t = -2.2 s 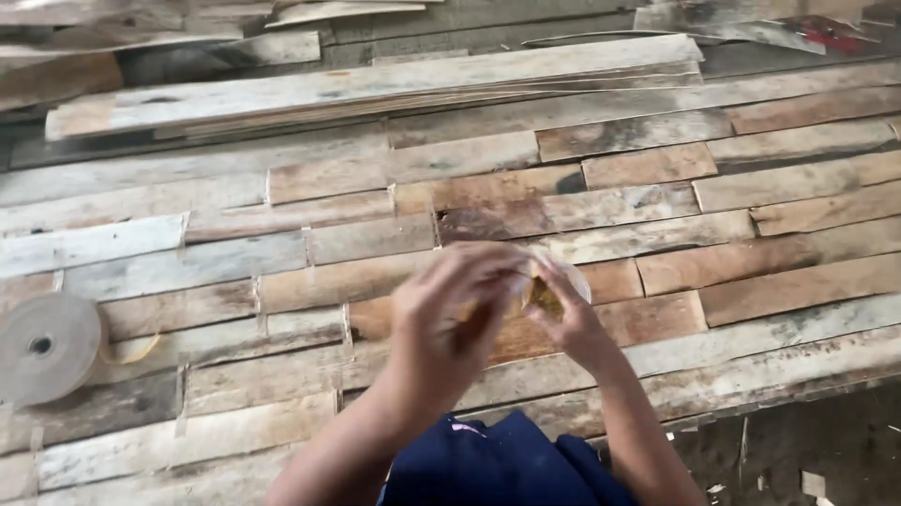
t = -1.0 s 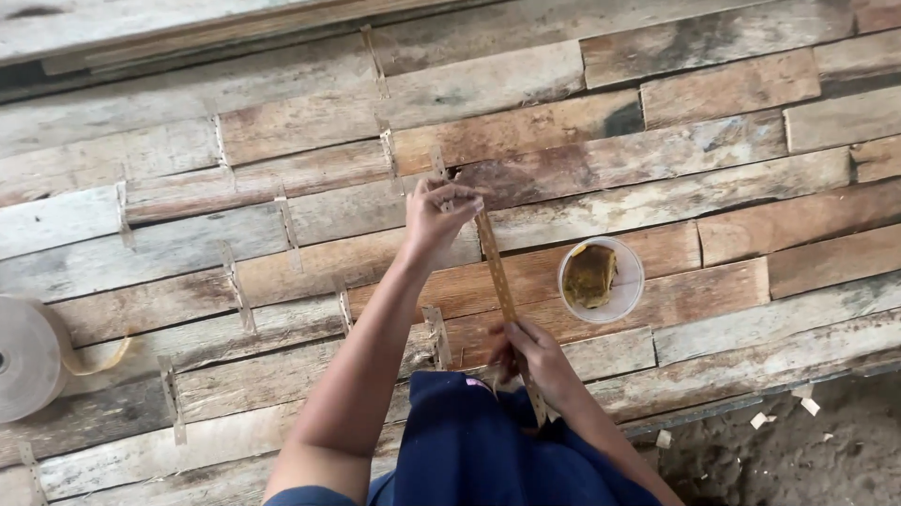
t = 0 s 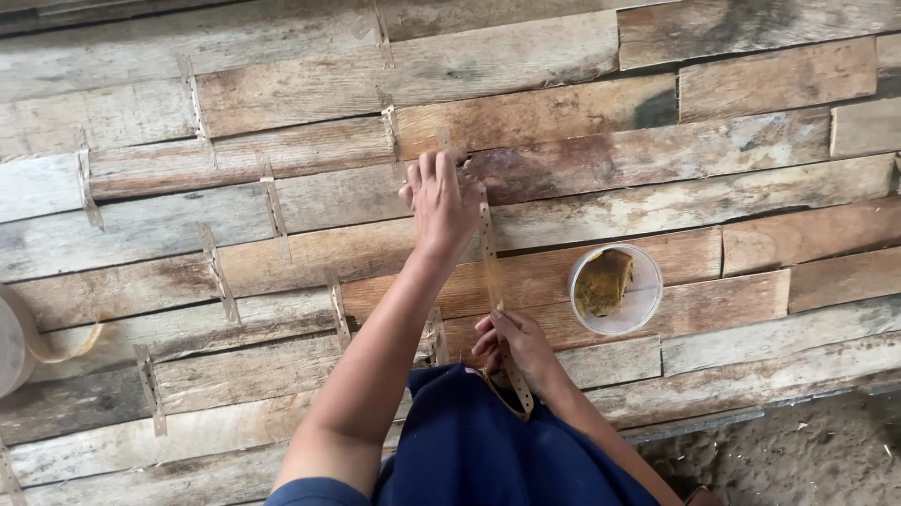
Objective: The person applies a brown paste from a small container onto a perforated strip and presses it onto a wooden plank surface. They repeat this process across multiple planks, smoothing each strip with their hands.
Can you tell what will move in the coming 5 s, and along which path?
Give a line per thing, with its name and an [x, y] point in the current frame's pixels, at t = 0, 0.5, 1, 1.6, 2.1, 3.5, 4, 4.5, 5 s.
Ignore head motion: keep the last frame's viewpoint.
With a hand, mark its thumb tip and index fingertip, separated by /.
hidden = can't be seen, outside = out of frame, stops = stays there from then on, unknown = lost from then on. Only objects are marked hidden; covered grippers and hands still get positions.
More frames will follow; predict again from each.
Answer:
perforated brown paper tape strip: [498, 298] [500, 299] [500, 302] [490, 298] [523, 359] outside [502, 462] outside outside
left hand: [473, 193]/[462, 163] [488, 223]/[494, 197] [497, 253]/[495, 198] [502, 282]/[492, 197] [519, 216]/[493, 146] [544, 469]/[545, 458] [451, 465]/[450, 456] outside outside
right hand: [492, 312]/[479, 329] [493, 313]/[480, 335] [492, 312]/[480, 334] [480, 311]/[467, 333] [525, 336]/[499, 338] [525, 481]/[516, 474] [532, 462]/[529, 453] outside/[697, 475] outside/[867, 486]

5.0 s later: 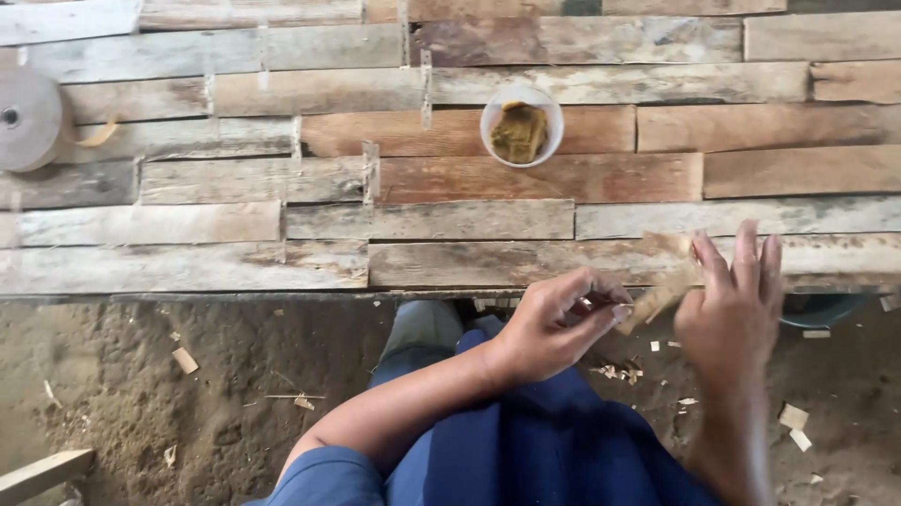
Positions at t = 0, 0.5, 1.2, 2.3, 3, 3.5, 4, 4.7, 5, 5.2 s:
perforated brown paper tape strip: [659, 295] [439, 265] [363, 269] [357, 280] [360, 290] [368, 294] [423, 242] [394, 171] [448, 202] [488, 224]
left hand: [623, 309]/[620, 305] [410, 251]/[413, 237] [359, 231]/[351, 224] [359, 249]/[365, 225] [365, 286]/[369, 228] [362, 283]/[367, 229] [359, 287]/[353, 219] [357, 280]/[348, 215] [384, 238]/[382, 184] [442, 259]/[446, 252]
right hand: [708, 291]/[700, 246] [441, 306]/[436, 297] [356, 294]/[351, 310] [349, 294]/[341, 306] [357, 295]/[348, 312] [369, 306]/[371, 324] [359, 255]/[385, 219] [378, 184]/[389, 162] [393, 235]/[389, 213] [447, 278]/[448, 236]

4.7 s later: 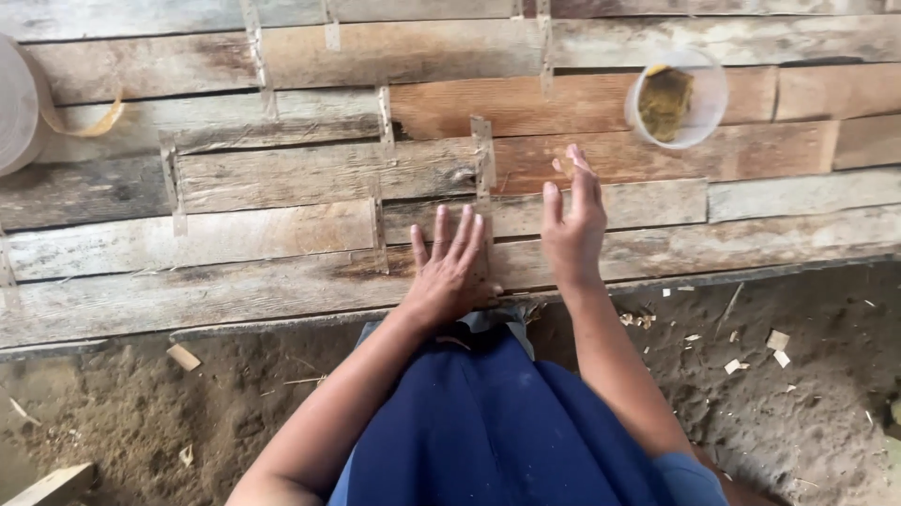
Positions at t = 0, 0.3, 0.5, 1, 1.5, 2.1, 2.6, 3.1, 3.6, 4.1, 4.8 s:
perforated brown paper tape strip: [567, 167] [644, 205] [698, 231] [844, 302] [773, 248] [735, 249] [733, 250] [740, 248] [740, 263] [718, 269] hidden
left hand: [498, 291]/[481, 216] [619, 266]/[614, 199] [705, 290]/[712, 283] outside [782, 204]/[778, 193] [729, 176]/[741, 165] [735, 171]/[735, 158] [726, 164]/[735, 119] [737, 187]/[740, 164] [733, 205]/[733, 167] [730, 237]/[739, 167]
right hand: [541, 183]/[560, 156] [602, 255]/[599, 229] [657, 298]/[663, 250] [839, 265]/[839, 246] [774, 266]/[759, 274] [727, 231]/[714, 241] [725, 229]/[714, 239] [731, 222]/[720, 237] [730, 225]/[718, 236] [714, 242]/[709, 260] [727, 245]/[724, 253]

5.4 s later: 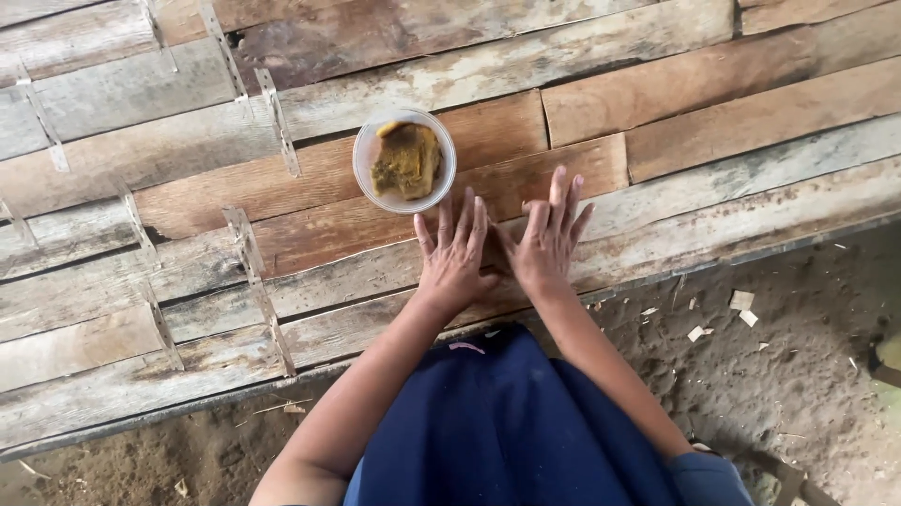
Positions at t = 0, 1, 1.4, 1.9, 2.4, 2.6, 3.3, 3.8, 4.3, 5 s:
perforated brown paper tape strip: hidden [537, 360] [408, 220] [437, 192] [471, 161] [486, 147] [601, 63] outside outside outside
left hand: [497, 282]/[480, 201] [555, 310]/[545, 248] [429, 203]/[418, 183] [388, 146]/[382, 134] [388, 116]/[384, 95] [493, 162]/[497, 146] [564, 94]/[560, 94] outside outside outside
right hand: [489, 222]/[529, 212] [567, 310]/[545, 284] [500, 250]/[512, 220] [406, 161]/[421, 87] [409, 166]/[422, 93] [499, 186]/[496, 169] [601, 139]/[612, 94] [473, 37]/[472, 43] outside outside

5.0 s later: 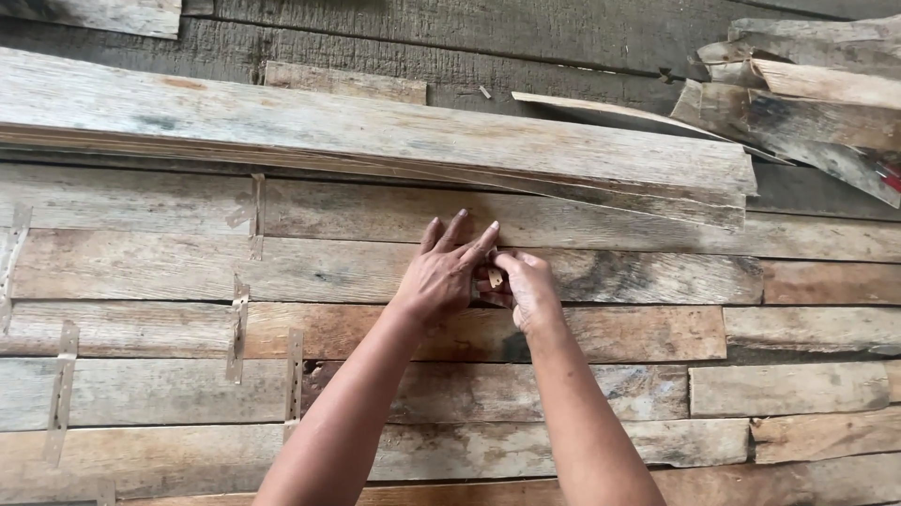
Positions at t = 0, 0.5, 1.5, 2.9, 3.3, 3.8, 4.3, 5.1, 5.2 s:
perforated brown paper tape strip: [496, 273] [489, 275] hidden [477, 317] hidden hidden hidden hidden hidden
left hand: [468, 271]/[499, 226] [467, 280]/[501, 244] [481, 294]/[484, 220] [435, 335]/[428, 280] outside outside outside outside outside
right hand: [490, 255]/[489, 257] [492, 280]/[491, 290] [488, 241]/[526, 229] outside outside outside outside outside outside

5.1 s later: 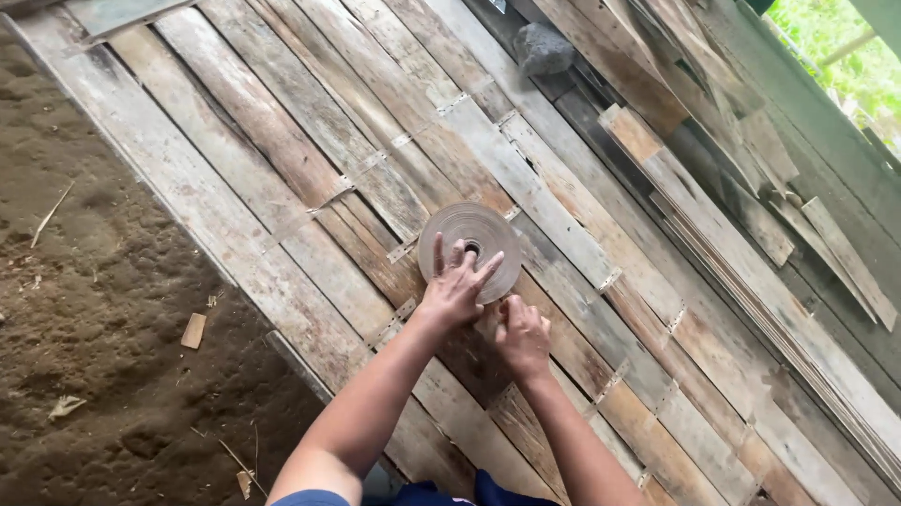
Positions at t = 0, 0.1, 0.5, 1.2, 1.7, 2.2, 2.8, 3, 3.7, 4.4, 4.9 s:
large roll of brown paper tape: [470, 253] [481, 260] [539, 367] outside outside [728, 504] outside outside outside outside outside
left hand: [480, 311]/[499, 256] [502, 311]/[508, 256] [495, 325]/[538, 348] outside outside outside outside outside outside outside outside
right hand: [505, 324]/[507, 316] [543, 327]/[543, 315] [765, 450]/[770, 429] outside outside outside outside outside outside outside outside

